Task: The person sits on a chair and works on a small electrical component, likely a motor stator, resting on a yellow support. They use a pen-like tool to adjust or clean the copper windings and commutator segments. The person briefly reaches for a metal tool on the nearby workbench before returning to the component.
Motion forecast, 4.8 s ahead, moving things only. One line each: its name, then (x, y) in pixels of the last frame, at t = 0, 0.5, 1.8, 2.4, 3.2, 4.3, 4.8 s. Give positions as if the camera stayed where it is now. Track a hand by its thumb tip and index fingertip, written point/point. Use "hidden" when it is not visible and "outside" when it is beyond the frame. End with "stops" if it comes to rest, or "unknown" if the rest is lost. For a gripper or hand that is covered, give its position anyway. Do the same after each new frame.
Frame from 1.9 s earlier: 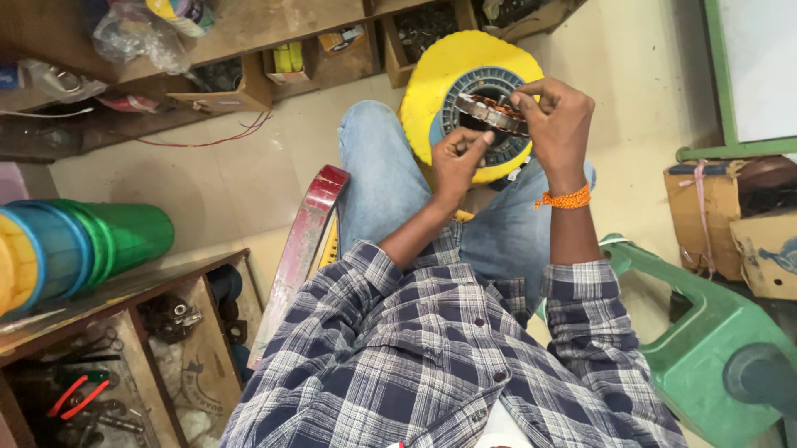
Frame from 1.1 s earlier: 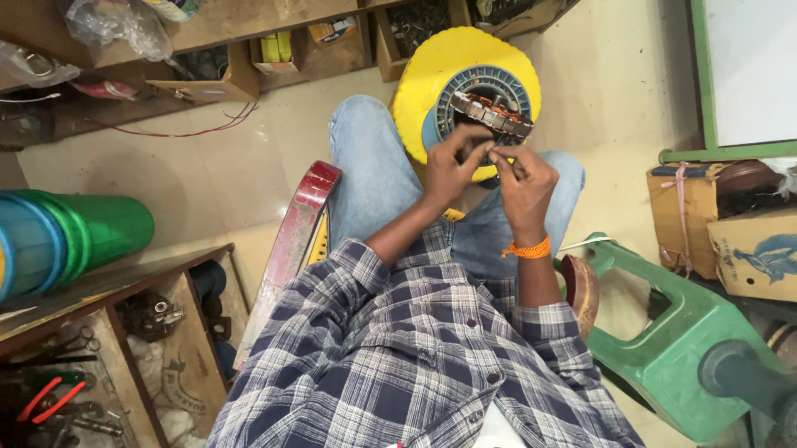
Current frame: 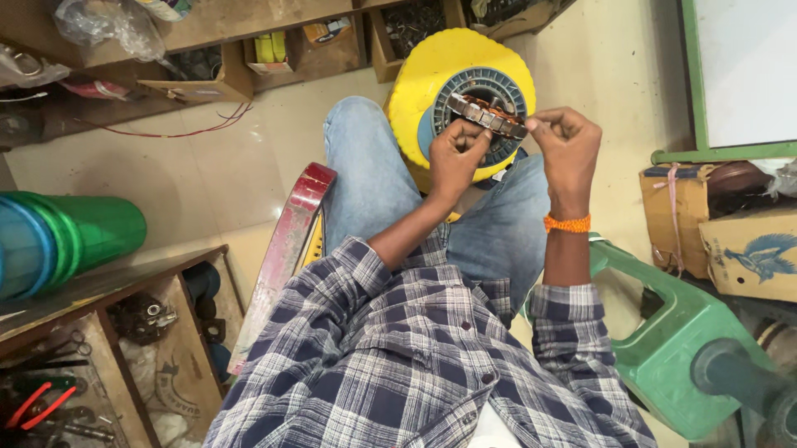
thin pen-like winding tool: (545, 124) (505, 163) (526, 146) (501, 167) (525, 102) (500, 182) (506, 117)
left hand: (488, 133)/(484, 137) (484, 146)/(484, 134) (482, 137)/(482, 138) (479, 151)/(491, 137) (485, 130)/(484, 134) (471, 155)/(492, 141) (481, 139)/(480, 141)
right hand: (527, 121)/(531, 119) (492, 157)/(496, 154) (512, 144)/(515, 142) (488, 160)/(491, 158) (512, 102)/(514, 102) (485, 172)/(490, 171) (498, 116)/(504, 112)

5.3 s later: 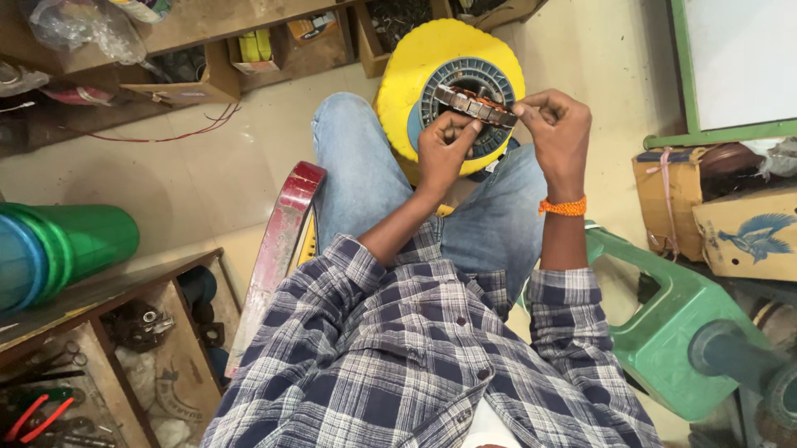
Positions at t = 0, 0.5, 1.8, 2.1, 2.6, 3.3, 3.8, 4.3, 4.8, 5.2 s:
thin pen-like winding tool: (530, 111) (490, 144) (536, 120) (510, 140) (500, 164) (525, 95) (506, 136) (488, 171) (498, 91) (531, 105)
left hand: (476, 124)/(475, 126) (473, 129)/(472, 125) (473, 122)/(473, 125) (470, 123)/(471, 127) (477, 142)/(477, 133) (477, 122)/(477, 125) (474, 122)/(476, 123) (470, 143)/(477, 132) (470, 128)/(465, 134) (479, 123)/(477, 125)
right hand: (516, 107)/(520, 109) (482, 141)/(485, 136) (518, 119)/(520, 115) (495, 137)/(499, 135) (485, 158)/(488, 153) (508, 92)/(511, 88) (493, 134)/(498, 132) (473, 165)/(476, 159) (491, 90)/(494, 89) (514, 100)/(518, 102)

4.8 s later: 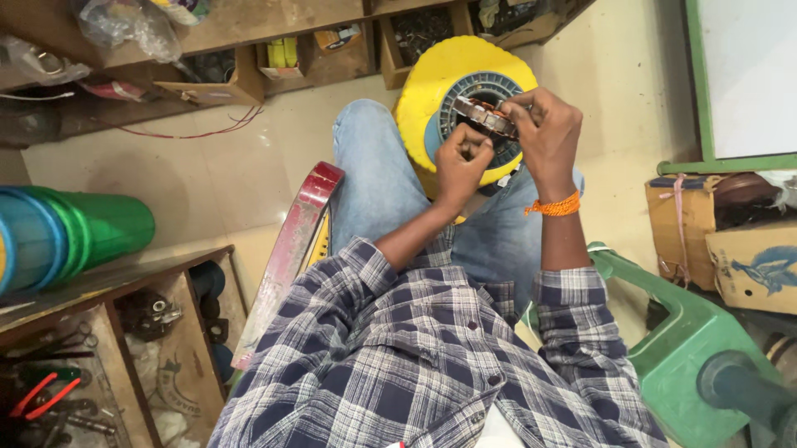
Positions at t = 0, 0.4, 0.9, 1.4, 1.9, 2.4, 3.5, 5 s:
thin pen-like winding tool: (518, 107) (550, 122) (515, 158) (533, 164) (536, 107) (527, 151) (527, 101) (501, 177)
left hand: (488, 142)/(483, 147) (497, 137)/(494, 140) (495, 154)/(497, 137) (491, 157)/(491, 147) (494, 136)/(493, 139) (492, 137)/(492, 138) (486, 146)/(484, 149) (490, 155)/(497, 143)
right hand: (511, 105)/(514, 104) (533, 116)/(537, 118) (502, 154)/(509, 152) (518, 159)/(524, 159) (523, 103)/(527, 102) (512, 149)/(519, 147) (520, 98)/(525, 98) (490, 173)/(493, 169)

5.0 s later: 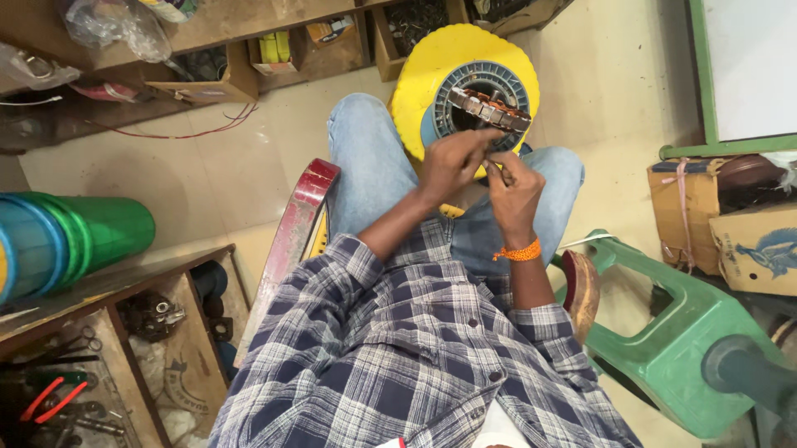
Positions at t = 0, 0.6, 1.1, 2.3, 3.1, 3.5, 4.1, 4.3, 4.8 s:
thin pen-like winding tool: (499, 168) (520, 104) (544, 111) (514, 98) (514, 152) (534, 153) (531, 96) (549, 124) (510, 155)
left hand: (487, 146)/(494, 134) (484, 135)/(483, 135) (485, 141)/(484, 131) (486, 129)/(487, 130) (492, 148)/(500, 132) (492, 141)/(492, 133) (488, 127)/(491, 130) (491, 128)/(492, 129) (488, 138)/(485, 124)
right hand: (488, 164)/(491, 160) (513, 104)/(514, 97) (529, 109)/(533, 105) (505, 94)/(509, 94) (501, 147)/(508, 145) (519, 148)/(523, 142) (519, 94)/(522, 93) (532, 122)/(535, 121) (497, 149)/(503, 146)

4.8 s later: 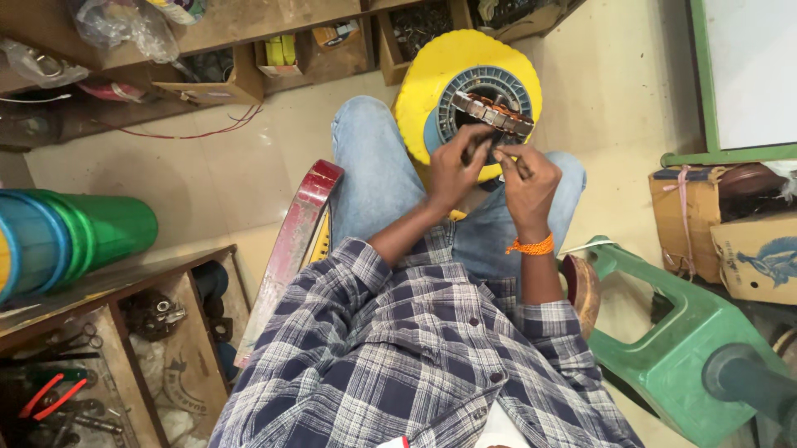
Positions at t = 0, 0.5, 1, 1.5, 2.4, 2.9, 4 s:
thin pen-like winding tool: (512, 159) (526, 150) (532, 102) (531, 139) (518, 106) (547, 126) (527, 130)
left hand: (490, 142)/(488, 128) (493, 146)/(487, 142) (495, 131)/(493, 135) (496, 132)/(493, 134) (489, 136)/(482, 140) (492, 132)/(489, 133) (491, 142)/(483, 145)
right hand: (499, 154)/(505, 150) (511, 149)/(515, 143) (520, 100)/(522, 101) (525, 135)/(528, 135) (506, 105)/(516, 102) (534, 125)/(539, 124) (514, 130)/(522, 126)

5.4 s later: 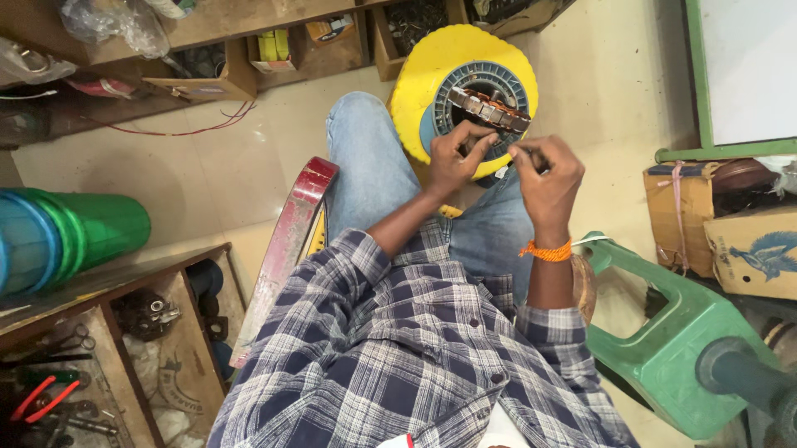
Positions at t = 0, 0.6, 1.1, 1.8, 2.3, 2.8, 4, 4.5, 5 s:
thin pen-like winding tool: (529, 154) (540, 100) (516, 147) (539, 136) (541, 100) (529, 140) (548, 98) (512, 150) (545, 153)
right hand: (513, 148)/(519, 145) (527, 99)/(530, 95) (504, 143)/(509, 141) (527, 133)/(532, 129) (527, 97)/(530, 96) (519, 134)/(522, 130) (532, 96)/(536, 90) (500, 151)/(504, 144) (527, 148)/(532, 144)

